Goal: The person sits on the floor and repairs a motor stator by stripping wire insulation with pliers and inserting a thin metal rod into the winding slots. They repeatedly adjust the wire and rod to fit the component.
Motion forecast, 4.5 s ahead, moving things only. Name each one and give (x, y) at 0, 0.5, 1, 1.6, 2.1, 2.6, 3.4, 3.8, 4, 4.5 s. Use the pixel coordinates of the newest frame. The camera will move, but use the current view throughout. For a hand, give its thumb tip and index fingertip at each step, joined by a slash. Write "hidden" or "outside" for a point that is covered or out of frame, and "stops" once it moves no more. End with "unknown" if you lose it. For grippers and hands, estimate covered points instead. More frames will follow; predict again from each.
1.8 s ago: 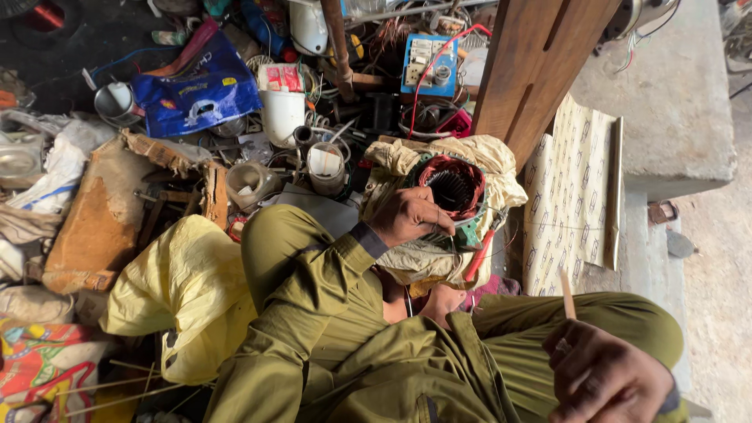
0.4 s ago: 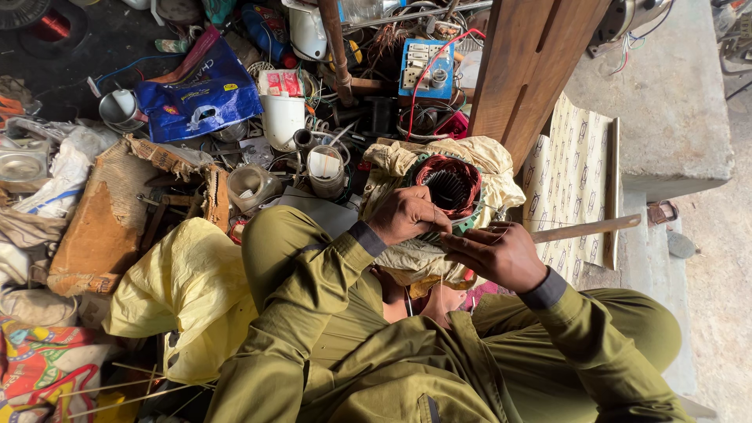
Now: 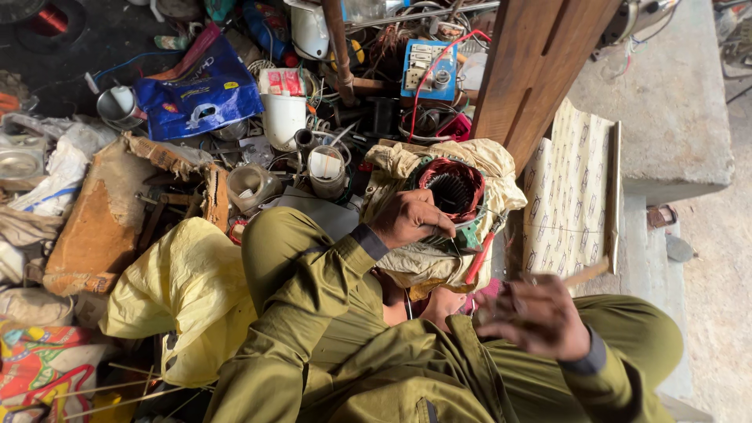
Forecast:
flat metal hacksaw blade: (564, 283) (538, 276) (534, 266) (505, 321) (505, 324) (473, 284) (528, 298) (525, 283) (533, 306) (544, 276)
thin copper lead wire: (457, 249) (457, 240) (456, 249) (456, 243) (459, 246) (462, 248) (462, 247) (467, 265) (454, 257) (453, 252)
right hand: (478, 335)/(480, 309) (455, 264)/(461, 228) (445, 257)/(443, 240) (440, 266)/(459, 243) (453, 267)/(467, 248) (433, 281)/(450, 260) (460, 238)/(466, 213) (446, 246)/(453, 223) (448, 282)/(455, 257) (452, 278)/(459, 250)

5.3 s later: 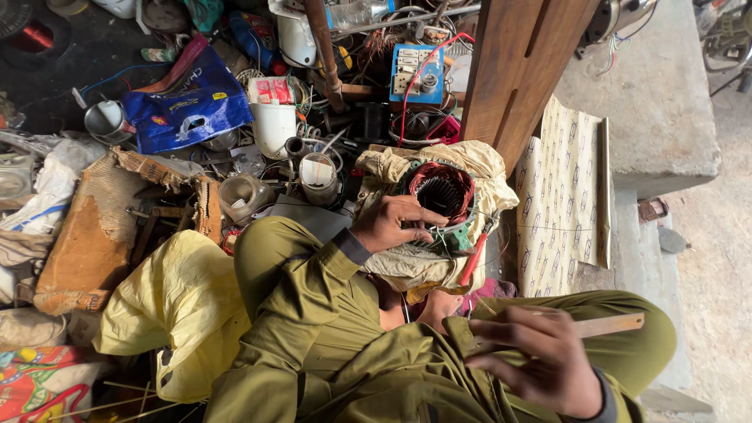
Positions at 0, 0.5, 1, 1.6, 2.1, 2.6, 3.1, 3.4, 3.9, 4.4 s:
flat metal hacksaw blade: (576, 330) (508, 289) (501, 288) (537, 325) (514, 281) (514, 353) (500, 291) (511, 308) (568, 284) (549, 242)
thin copper lead wire: (442, 247) (453, 274) (450, 264) (448, 270) (447, 257) (450, 270) (455, 269) (447, 263) (449, 260) (444, 257)
left hand: (431, 242)/(441, 225) (432, 250)/(436, 246) (431, 245)/(433, 244) (432, 243)/(434, 243) stops
right hand: (467, 373)/(468, 335) (427, 271)/(438, 258) (427, 269)/(437, 256) (441, 322)/(441, 306) (434, 249)/(441, 246) (420, 384)/(430, 385) (425, 264)/(434, 247) (424, 300)/(439, 275) (456, 280)/(449, 255) (442, 260)/(419, 247)

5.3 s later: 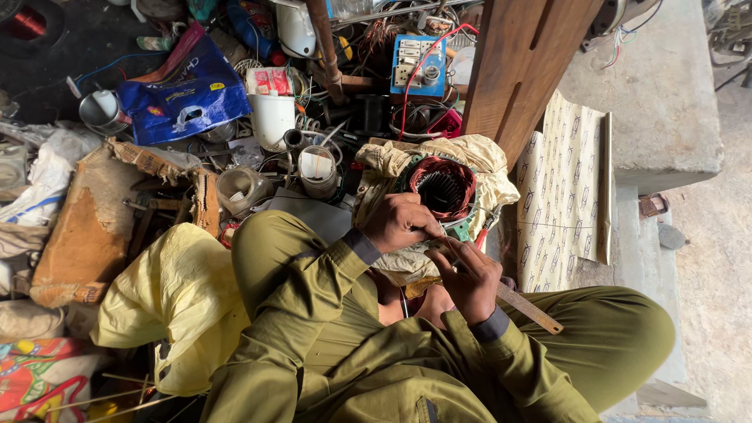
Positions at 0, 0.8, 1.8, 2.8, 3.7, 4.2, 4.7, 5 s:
flat metal hacksaw blade: (502, 290) (502, 300) (525, 344) (527, 252) (522, 310) (508, 286) (506, 337) (506, 302)
right hand: (430, 253)/(443, 238) (426, 267)/(446, 247) (432, 378)/(449, 365) (441, 245)/(439, 236) (434, 308)/(436, 292) (437, 259)/(442, 239) (425, 380)/(408, 358) (427, 276)/(444, 260)

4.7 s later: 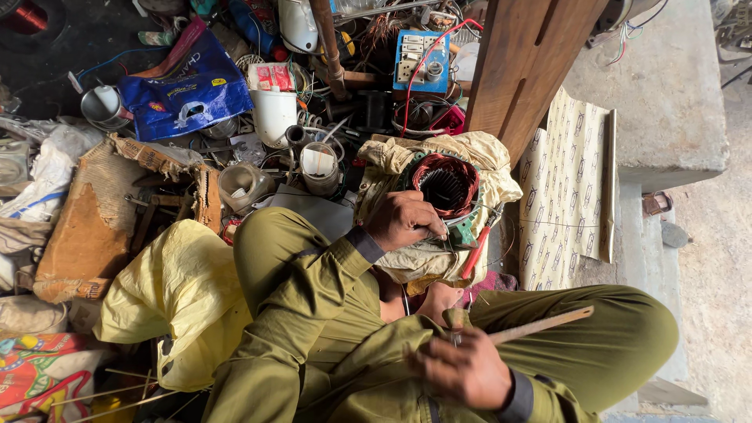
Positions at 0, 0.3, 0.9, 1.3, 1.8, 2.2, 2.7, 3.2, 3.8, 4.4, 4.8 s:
flat metal hacksaw blade: (508, 335) (508, 301) (499, 320) (561, 339) (530, 264) (528, 264) (534, 276) (529, 295) (513, 283) (509, 296) (542, 319)
thin copper lead wire: (452, 261) (455, 268) (452, 263) (449, 257) (445, 250) (442, 251) (440, 247) (446, 255) stops
right hand: (426, 377)/(409, 356) (429, 274)/(446, 258) (427, 281)/(448, 272) (468, 332)/(480, 323) (439, 242)/(450, 225) (443, 241)/(450, 225) (434, 261)/(437, 249) (442, 279)/(447, 266) (438, 271)/(448, 255) (425, 288)/(434, 271) (452, 323)/(455, 300)

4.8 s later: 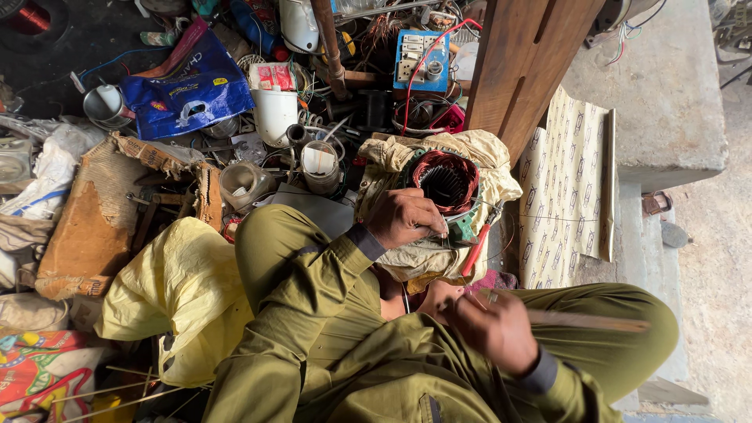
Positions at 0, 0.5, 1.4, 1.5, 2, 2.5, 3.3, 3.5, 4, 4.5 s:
flat metal hacksaw blade: (543, 317) (528, 264) (541, 316) (530, 305) (495, 303) (511, 328) (535, 258) (533, 253) (570, 322) (532, 252)
thin copper lead wire: (448, 256) (447, 246) (447, 256) (456, 271) (465, 258) (450, 253) (448, 243) (448, 246) (451, 250) (447, 239)
left hand: (437, 234)/(441, 231) (438, 234)/(442, 232) (441, 236)/(441, 234) (444, 235)/(442, 232) (442, 229)/(442, 230) (446, 233)/(443, 232) (440, 235)/(458, 216) (442, 235)/(466, 209) stops
right hand: (453, 321)/(456, 298) (446, 243)/(445, 231) (442, 328)/(454, 318) (445, 286)/(458, 276) (437, 246)/(450, 247) (427, 303)/(450, 302) (454, 247)/(442, 223) (449, 244)/(442, 225) (467, 363)/(491, 334) (446, 242)/(443, 221)

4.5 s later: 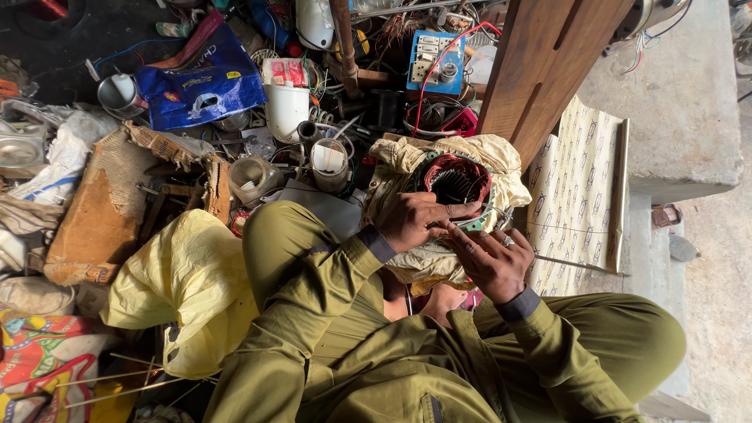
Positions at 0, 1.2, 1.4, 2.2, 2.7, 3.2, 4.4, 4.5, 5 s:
flat metal hacksaw blade: (541, 258) (502, 314) (487, 305) (512, 326) (559, 307) (548, 273) (545, 261) (545, 266) (544, 296)
thin copper lead wire: (455, 242) (459, 245) (457, 241) (460, 245) (466, 252) (468, 245) (459, 239) (458, 240) (463, 256)
left hand: (450, 237)/(476, 206) (452, 235)/(473, 193) (449, 231)/(472, 191) (452, 228)/(476, 196) (453, 235)/(457, 235) (444, 231)/(455, 236) (442, 228)/(452, 229) (445, 228)/(455, 232) (450, 236)/(456, 236)
right hand: (454, 245)/(452, 223) (439, 260)/(458, 236) (439, 242)/(456, 227) (446, 277)/(461, 254) (465, 274)/(471, 253) (458, 246)/(482, 222) (458, 243)/(461, 234) (456, 251)/(462, 242) (450, 286)/(455, 268)

